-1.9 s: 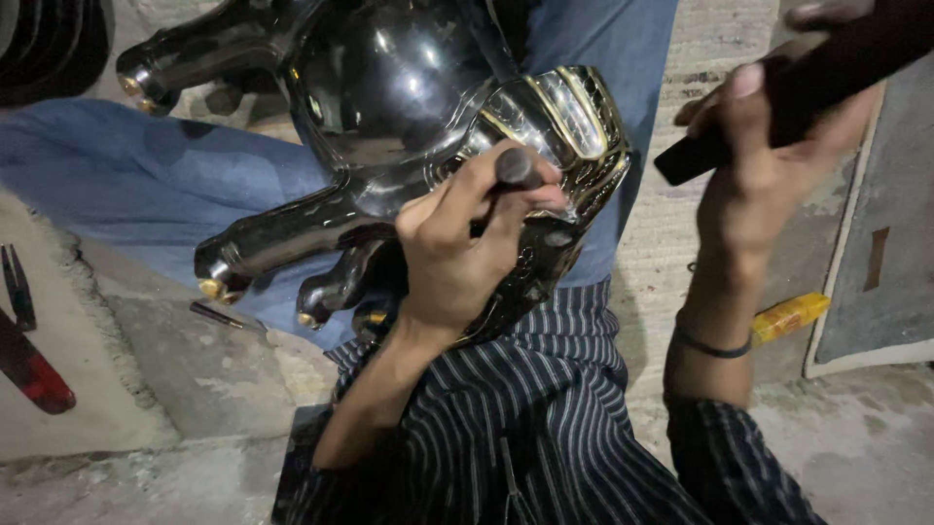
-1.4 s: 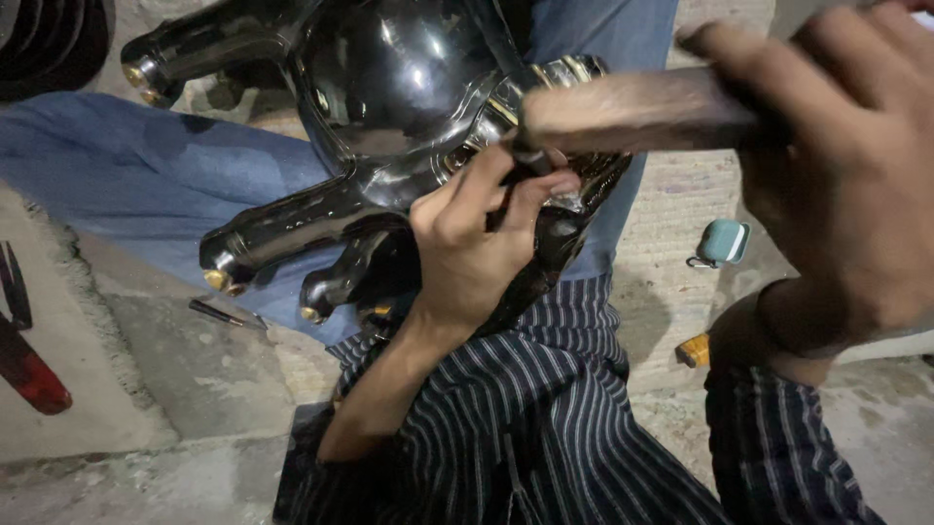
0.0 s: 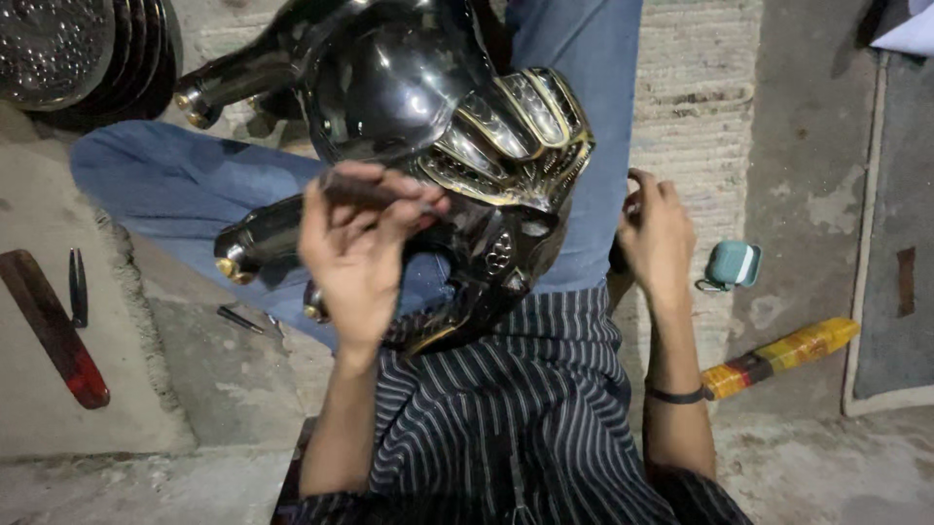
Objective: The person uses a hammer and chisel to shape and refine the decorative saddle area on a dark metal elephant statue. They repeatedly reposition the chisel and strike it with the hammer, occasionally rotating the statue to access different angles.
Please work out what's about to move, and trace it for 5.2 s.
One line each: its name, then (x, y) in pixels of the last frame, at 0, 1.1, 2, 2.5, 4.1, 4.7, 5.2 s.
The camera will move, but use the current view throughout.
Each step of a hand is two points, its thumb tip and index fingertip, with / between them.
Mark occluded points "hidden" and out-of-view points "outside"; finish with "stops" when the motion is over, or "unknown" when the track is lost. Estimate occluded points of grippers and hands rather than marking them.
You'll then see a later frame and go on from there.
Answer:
dark wooden mallet bar: hidden (769, 40) (714, 44) (597, 30) outside outside (455, 182)
dark steel chisel: (376, 195) (495, 178) (492, 175) (493, 175) (496, 154) (494, 160) (422, 176)
left hand: (415, 203)/(381, 173) (510, 184)/(492, 147) (508, 175)/(500, 158) (512, 177)/(500, 156) (506, 168)/(508, 143) (500, 174)/(501, 156) (511, 206)/(497, 197)
right hand: (619, 207)/(633, 166) (704, 92)/(775, 33) (677, 125)/(771, 13) (687, 56)/outside (630, 10)/outside (539, 40)/(453, 14) (603, 125)/(473, 98)

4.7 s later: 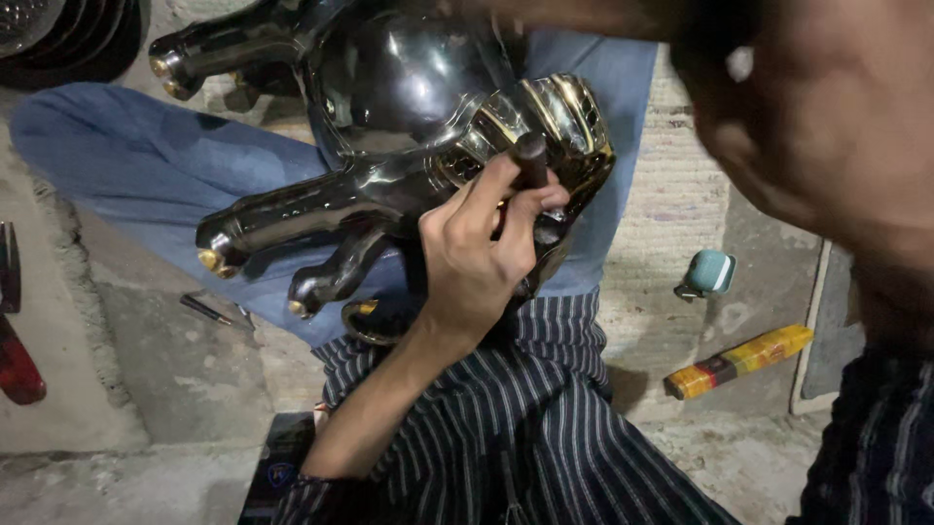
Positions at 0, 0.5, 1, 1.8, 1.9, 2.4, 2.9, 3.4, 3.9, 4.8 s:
dark wooden mallet bar: (628, 15) (501, 191) (845, 59) (694, 122) (699, 108) (817, 31) (506, 165) (522, 136) (770, 41) hidden
dark steel chisel: (533, 169) (458, 183) (378, 197) (483, 216) (500, 207) (509, 214) (446, 211) (376, 207) (300, 203) (292, 204)
left hand: (537, 184)/(541, 165) (541, 215)/(528, 206) (429, 188)/(413, 180) (513, 209)/(516, 180) (526, 198)/(523, 173) (527, 204)/(524, 188) (498, 256)/(500, 253) (489, 251)/(493, 212) (353, 189)/(301, 169) (354, 195)/(308, 180)
right hand: (607, 57)/(529, 22) (656, 146)/(531, 108) (745, 119)/(857, 37) (639, 158)/(678, 122) (642, 142)/(687, 108) (745, 83)/outside (633, 129)/(562, 57) (573, 133)/(443, 60) (717, 78)/(802, 0) (651, 204)/(739, 160)

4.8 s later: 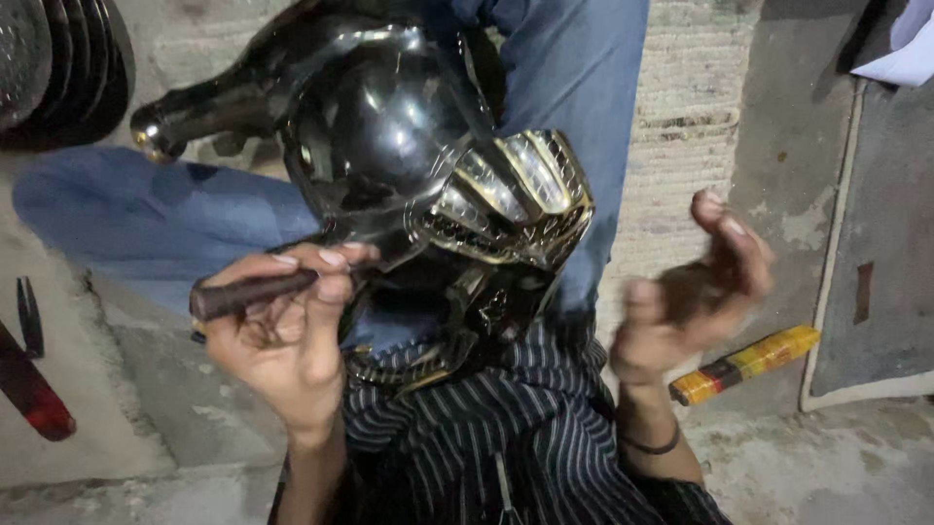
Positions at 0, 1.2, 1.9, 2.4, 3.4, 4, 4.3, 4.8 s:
dark steel chisel: (277, 287) (2, 383) (262, 373) (274, 380) (274, 380) hidden hidden hidden
brownish steel chisel with pale end: hidden hidden hidden (186, 361) (190, 363) (46, 339) (72, 321) (182, 256)
left hand: (337, 275)/(290, 266) (76, 381)/outside (271, 364)/(274, 348) (121, 350)/(118, 355) (178, 337)/(169, 327) (79, 339)/(35, 296) (99, 330)/(55, 264) (222, 262)/(178, 221)
right hand: (637, 267)/(726, 221) (624, 167)/(619, 141) (618, 165)/(611, 136) (589, 185)/(587, 147) (589, 181)/(587, 158) (605, 162)/(611, 131) (604, 166)/(607, 132) (615, 153)/(632, 111)

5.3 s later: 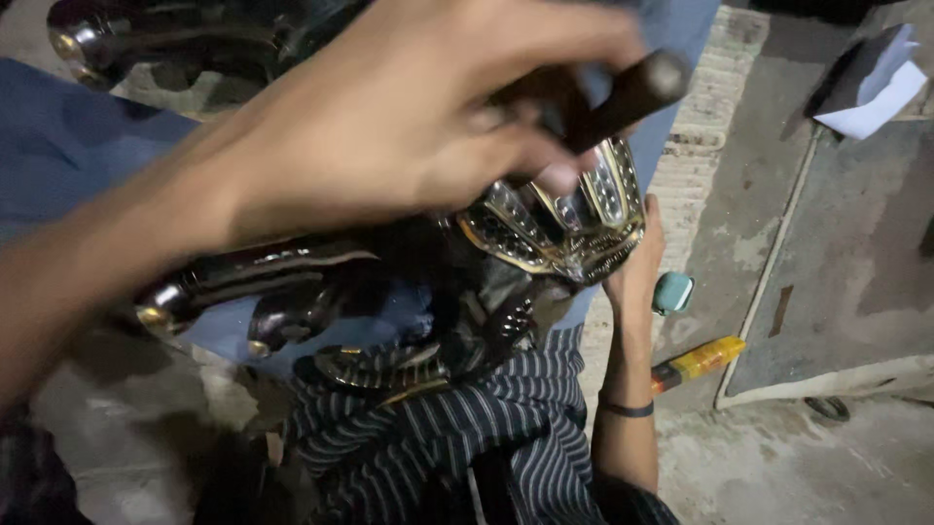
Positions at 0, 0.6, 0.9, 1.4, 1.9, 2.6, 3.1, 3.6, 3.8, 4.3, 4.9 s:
dark wooden mallet bar: hidden hidden (822, 199) (871, 320) (843, 287) (852, 215) (866, 108) (839, 35) (842, 34) (759, 133) (818, 64)
brownish steel chisel with pale end: (610, 114) (673, 128) (673, 174) (666, 207) (678, 195) (659, 142) (646, 90) (647, 61) (650, 67) (649, 103) (551, 2)
left hand: (565, 163)/(626, 69) (616, 151)/(719, 97) (655, 159)/(718, 137) (637, 132)/(694, 169) (631, 139)/(714, 140) (603, 130)/(688, 112) (602, 116)/(673, 38) (616, 97)/(680, 3) (625, 99)/(695, 15) (604, 143)/(666, 85) (570, 44)/outside
right hand: (600, 195)/(621, 169) (685, 174)/(678, 169) (742, 217)/(795, 176) (796, 282)/(846, 282) (797, 277)/(820, 266) (786, 230)/(827, 196) (767, 151)/(821, 55) (766, 111)/outside (735, 114)/outside (714, 171)/(805, 104) (727, 146)/(846, 68)

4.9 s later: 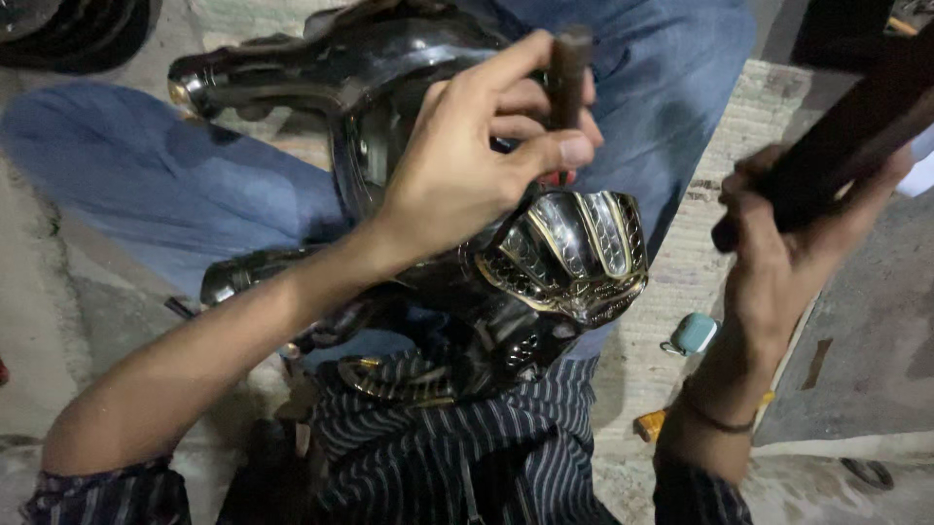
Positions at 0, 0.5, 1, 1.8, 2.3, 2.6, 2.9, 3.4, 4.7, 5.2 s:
dark wooden mallet bar: (839, 146) (807, 70) hidden hidden (827, 169) (817, 249) (824, 306) (780, 348) (813, 369) (814, 419)
brownish steel chisel with pale end: (569, 102) (540, 117) (530, 120) (604, 110) (673, 155) (682, 203) (678, 235) (659, 263) (658, 289) (661, 307)
left hand: (582, 138)/(588, 90) (572, 143)/(552, 103) (560, 138)/(537, 125) (570, 146)/(592, 71) (629, 157)/(693, 121) (636, 195)/(727, 166) (668, 205)/(736, 219) (628, 260)/(698, 265) (649, 264)/(671, 280) (623, 212)/(679, 262)
right hand: (747, 211)/(866, 153) (730, 105)/(769, 42) (711, 81)/(712, 48) (737, 109)/(733, 86) (794, 205)/(794, 183) (804, 259)/(810, 232) (779, 275)/(825, 277) (742, 299)/(799, 298) (800, 411)/(823, 341) (794, 368)/(853, 359)

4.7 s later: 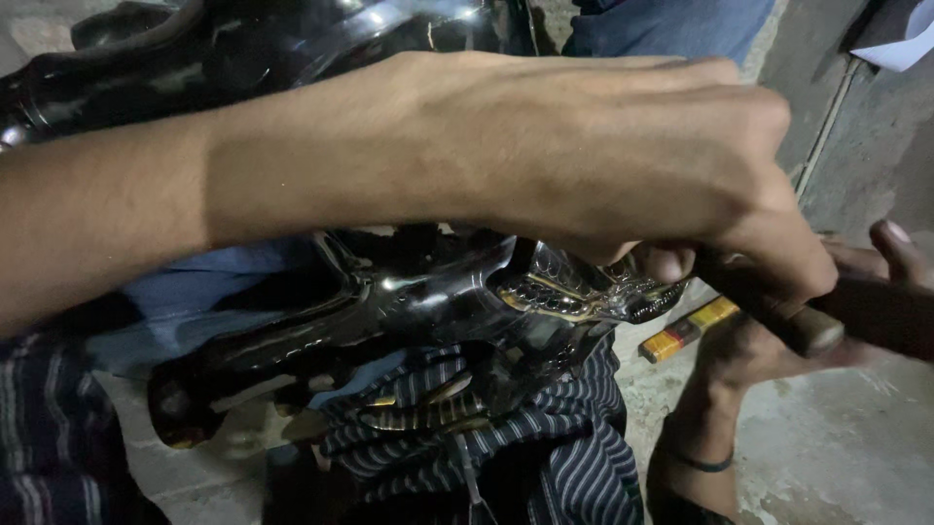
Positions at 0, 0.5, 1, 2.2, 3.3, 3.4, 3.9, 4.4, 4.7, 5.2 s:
dark wooden mallet bar: (883, 314) (880, 361) outside outside outside outside outside (774, 29) (805, 61) (868, 129)
brownish steel chisel with pale end: (759, 299) (748, 307) (738, 267) (732, 100) (619, 103) (623, 99) (612, 97) (664, 124) (676, 134) (736, 176)
left hand: (739, 263)/(779, 287) (672, 183)/(769, 248) (675, 229)/(765, 252) (706, 173)/(793, 75) (614, 143)/(645, 89) (615, 139)/(643, 95) (624, 144)/(627, 112) (652, 160)/(693, 122) (608, 168)/(697, 115) (658, 189)/(720, 170)
right hand: (878, 366)/(885, 275) (857, 311)/(915, 288) (890, 271)/outside (879, 168)/outside (762, 72)/(761, 55) (765, 72)/(766, 53) (759, 67)/(769, 45) (769, 88)/(782, 65) (788, 111)/(804, 95) (832, 161)/(861, 147)

